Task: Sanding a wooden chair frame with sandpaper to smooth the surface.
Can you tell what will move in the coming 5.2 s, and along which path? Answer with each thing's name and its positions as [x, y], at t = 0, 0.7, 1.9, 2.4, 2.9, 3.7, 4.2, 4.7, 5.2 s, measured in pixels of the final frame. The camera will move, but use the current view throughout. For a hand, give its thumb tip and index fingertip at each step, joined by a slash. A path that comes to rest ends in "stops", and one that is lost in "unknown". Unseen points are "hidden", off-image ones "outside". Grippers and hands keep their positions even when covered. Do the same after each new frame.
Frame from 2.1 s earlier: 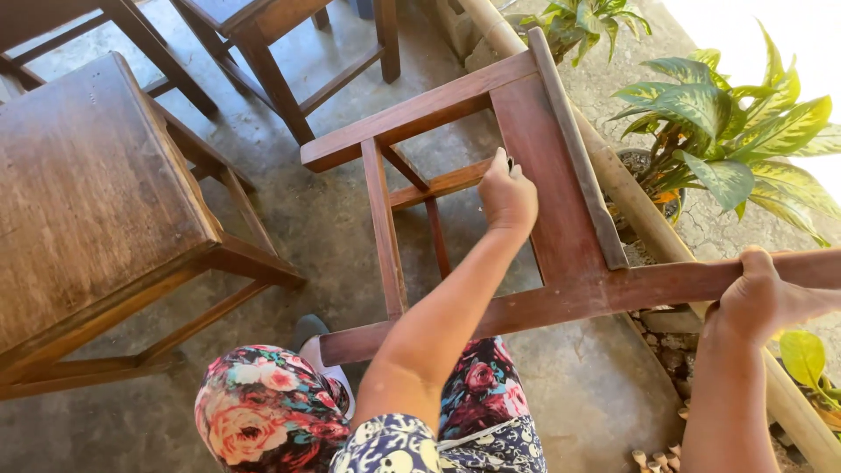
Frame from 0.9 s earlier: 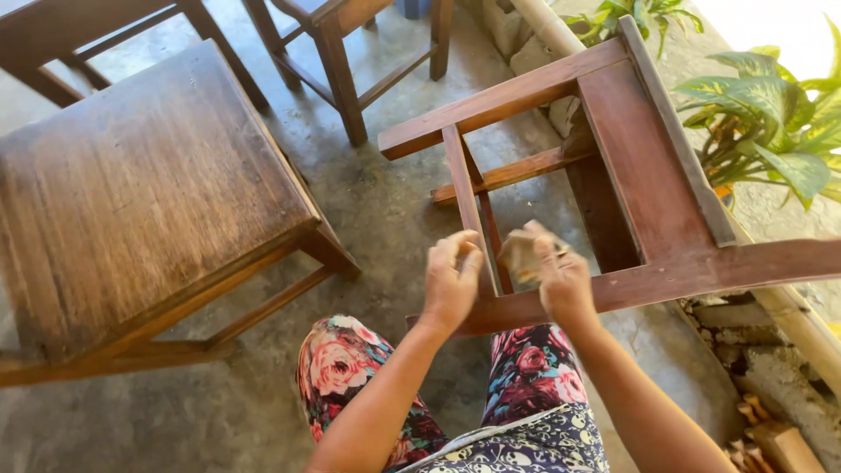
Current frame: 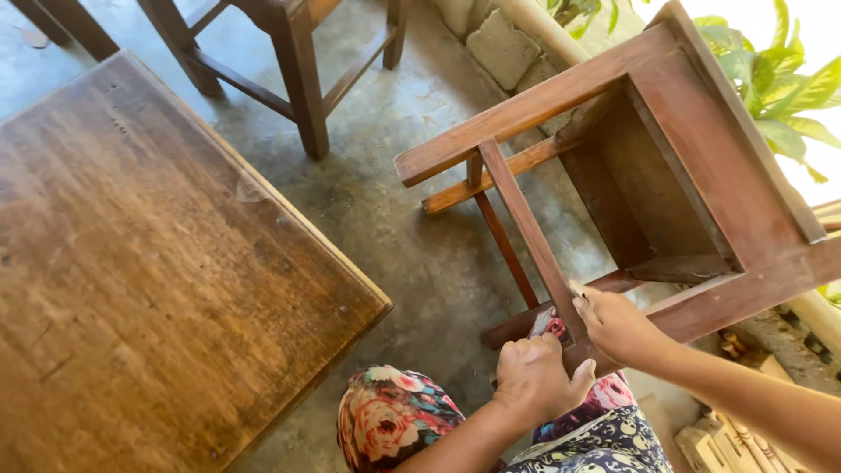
reddish wooden chair with slatted back: [703, 194] [708, 201] [703, 209] [702, 211] [710, 215] [701, 206] [725, 220] [700, 227] [656, 218]
folded piece of sandpaper: [578, 292] [514, 162] [522, 178] [508, 164] [525, 191] [528, 200] [652, 361] [673, 290] [491, 262]
left hand: [588, 365]/[552, 359] [589, 369]/[557, 364] [590, 370]/[555, 365] [586, 372]/[553, 368] [590, 372]/[554, 369] [578, 364]/[553, 368] [620, 361]/[610, 310] [650, 306]/[680, 280] [495, 267]/[485, 254]
right hand: [580, 306]/[574, 305] [509, 172]/[511, 152] [520, 191]/[514, 169] [507, 166]/[507, 152] [529, 211]/[524, 195] [530, 215]/[525, 187] [651, 361]/[636, 353] [814, 239]/[838, 217] [761, 250]/[775, 261]

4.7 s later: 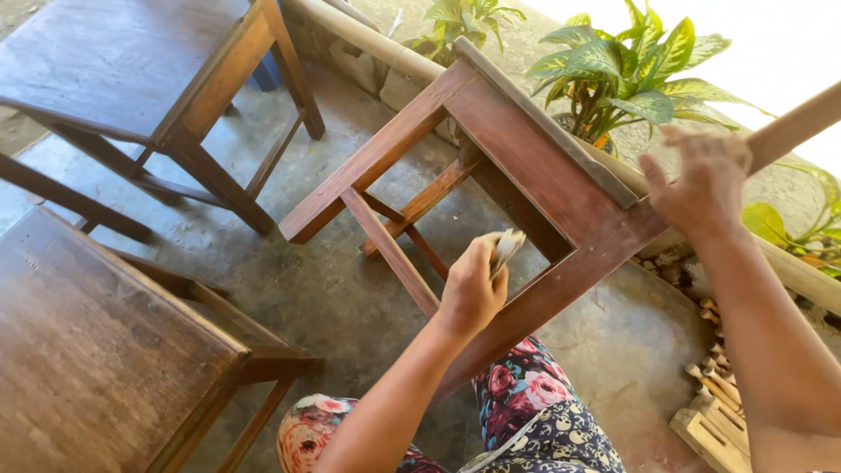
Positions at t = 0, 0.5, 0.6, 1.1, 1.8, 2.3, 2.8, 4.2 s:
reddish wooden chair with slatted back: [541, 181] [556, 179] [549, 177] [565, 215] [558, 217] [559, 218] [556, 213] [555, 210]
folded piece of sandpaper: [506, 248] [376, 274] [398, 293] [428, 371] [399, 219] [391, 206] [388, 233] [382, 207]
left hand: [498, 269]/[502, 239] [378, 278]/[371, 269] [423, 284]/[403, 281] [447, 369]/[438, 360] [398, 223]/[399, 186] [384, 210]/[385, 204] [391, 238]/[381, 237] [384, 203]/[376, 203]
right hand: [642, 155]/[662, 126] [608, 181]/[636, 183] [600, 180]/[628, 184] [627, 215]/[661, 228] [625, 221]/[648, 210] [628, 217]/[646, 208] [624, 214]/[640, 193] [624, 213]/[637, 206]

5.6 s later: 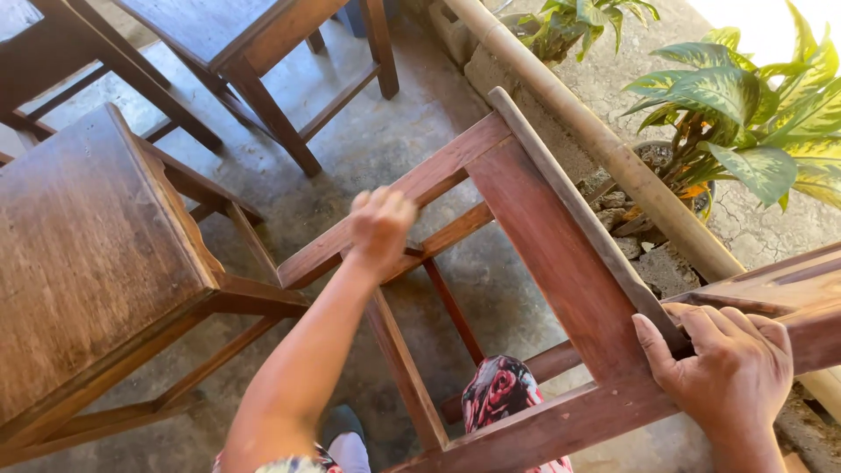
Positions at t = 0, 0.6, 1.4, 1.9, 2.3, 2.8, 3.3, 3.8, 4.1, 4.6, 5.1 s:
reddish wooden chair with slatted back: [576, 282] [572, 281] [571, 279] [573, 280] [575, 279] [566, 250] [591, 259] [616, 231] [629, 225] [598, 227] [589, 269]
folded piece of sandpaper: [398, 210] [448, 175] [443, 172] [452, 165] [365, 216] [381, 361] [392, 400] [381, 322] [384, 290] [379, 254] [319, 197]
left hand: [405, 198]/[405, 211] [450, 170]/[448, 179] [445, 172]/[445, 180] [451, 160]/[451, 175] [372, 217]/[338, 236] [381, 367]/[368, 348] [395, 412]/[378, 410] [386, 340]/[370, 330] [388, 309]/[375, 301] [385, 274]/[371, 267] [321, 214]/[303, 202]
right hand: [649, 313]/[672, 310] [651, 312]/[678, 315] [647, 312]/[676, 310] [649, 310]/[676, 314] [653, 311]/[678, 316] [821, 291]/outside [817, 216]/outside [823, 136]/outside outside [628, 296]/[604, 313] [603, 357]/[586, 352]

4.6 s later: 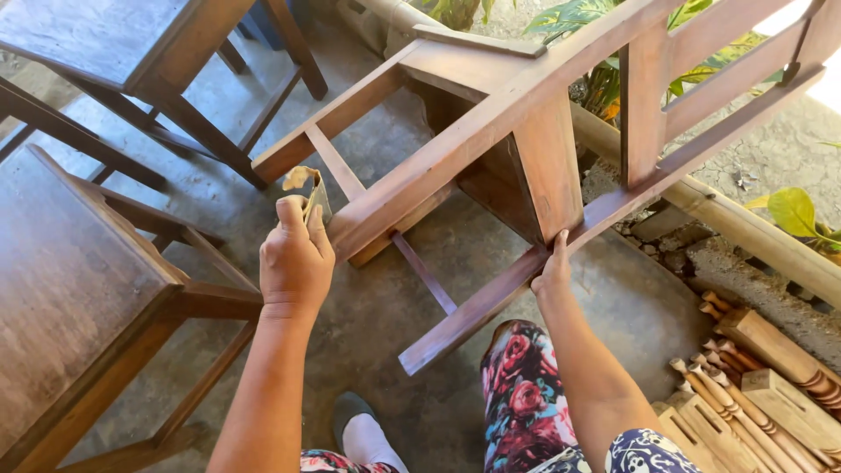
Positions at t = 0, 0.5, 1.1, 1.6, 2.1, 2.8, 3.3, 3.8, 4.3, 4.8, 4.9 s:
reddish wooden chair with slatted back: [513, 151] [510, 185] [503, 196] [487, 190] [464, 216] [440, 213] [445, 207] [435, 210] [434, 221] [441, 211] [440, 206]
folded piece of sandpaper: [307, 194] [242, 154] [274, 108] [253, 106] [218, 168] [182, 196] [363, 121] [186, 251] [378, 387] [446, 335] [384, 385]
left hand: [317, 211]/[305, 209] [246, 168]/[228, 162] [268, 119]/[259, 109] [254, 112]/[238, 113] [219, 178]/[207, 177] [177, 192]/[170, 196] [358, 118]/[349, 107] [172, 247]/[175, 244] [385, 386]/[389, 354] [473, 320]/[451, 322] [409, 367]/[391, 365]
right hand: [565, 217]/[555, 244] [553, 273]/[542, 278] [546, 276]/[544, 281] [532, 267]/[539, 271] [472, 168]/[511, 140] [407, 196]/[425, 147] [397, 201]/[409, 161] [393, 193]/[405, 150] [466, 154]/[459, 140] [509, 231]/[519, 212] [512, 231]/[521, 214]

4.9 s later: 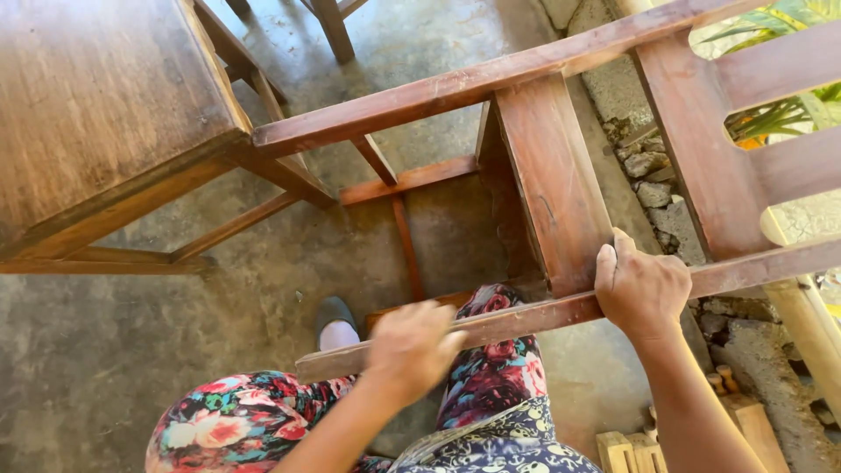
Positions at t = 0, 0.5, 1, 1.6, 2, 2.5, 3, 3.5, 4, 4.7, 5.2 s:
reddish wooden chair with slatted back: [545, 191] [551, 192] [561, 184] [572, 195] [573, 198] [568, 190] [571, 195] [577, 202] [578, 186] [580, 193] [575, 185]
folded piece of sandpaper: [431, 339] [565, 239] [583, 198] [583, 119] [574, 123] [639, 236] [602, 227] [548, 103] [537, 155] [553, 140] [477, 297]
left hand: [461, 333]/[445, 324] [559, 248]/[593, 222] [562, 207]/[599, 199] [596, 148]/[606, 116] [583, 148]/[593, 114] [616, 270]/[646, 251] [578, 242]/[602, 229] [538, 128]/[549, 103] [571, 202]/[547, 152] [556, 164]/[547, 134] [436, 309]/[472, 295]
right hand: [613, 249]/[627, 236] [627, 245]/[632, 231] [658, 261]/[716, 265] [673, 244]/[718, 263] [719, 282]/[711, 268] [716, 275]/[711, 269] [715, 277]/[716, 269] [718, 274]/[724, 271] [716, 267]/[707, 253] [681, 261]/[714, 271] [668, 255]/[721, 256]

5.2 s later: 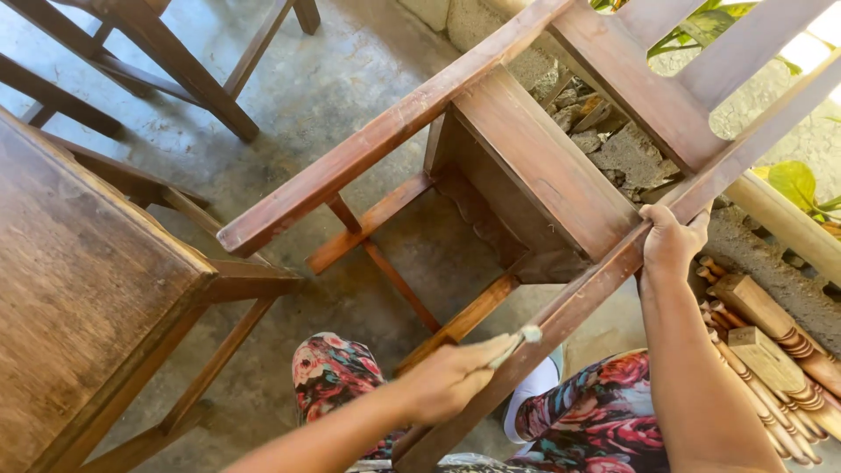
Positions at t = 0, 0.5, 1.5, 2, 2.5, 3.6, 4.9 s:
folded piece of sandpaper: [518, 342] [515, 330] [563, 278] [521, 269] [502, 353] [561, 302] [522, 352]
left hand: [485, 375]/[510, 340] [498, 354]/[505, 338] [527, 274]/[546, 271] [507, 286]/[514, 268] [487, 377]/[510, 344] [561, 323]/[565, 300] [510, 387]/[531, 340]
right hand: [654, 210]/[697, 191] [653, 217]/[714, 191] [656, 222]/[714, 205] [658, 221]/[721, 204] [657, 222]/[720, 205] [657, 226]/[710, 201] [638, 240]/[707, 225]

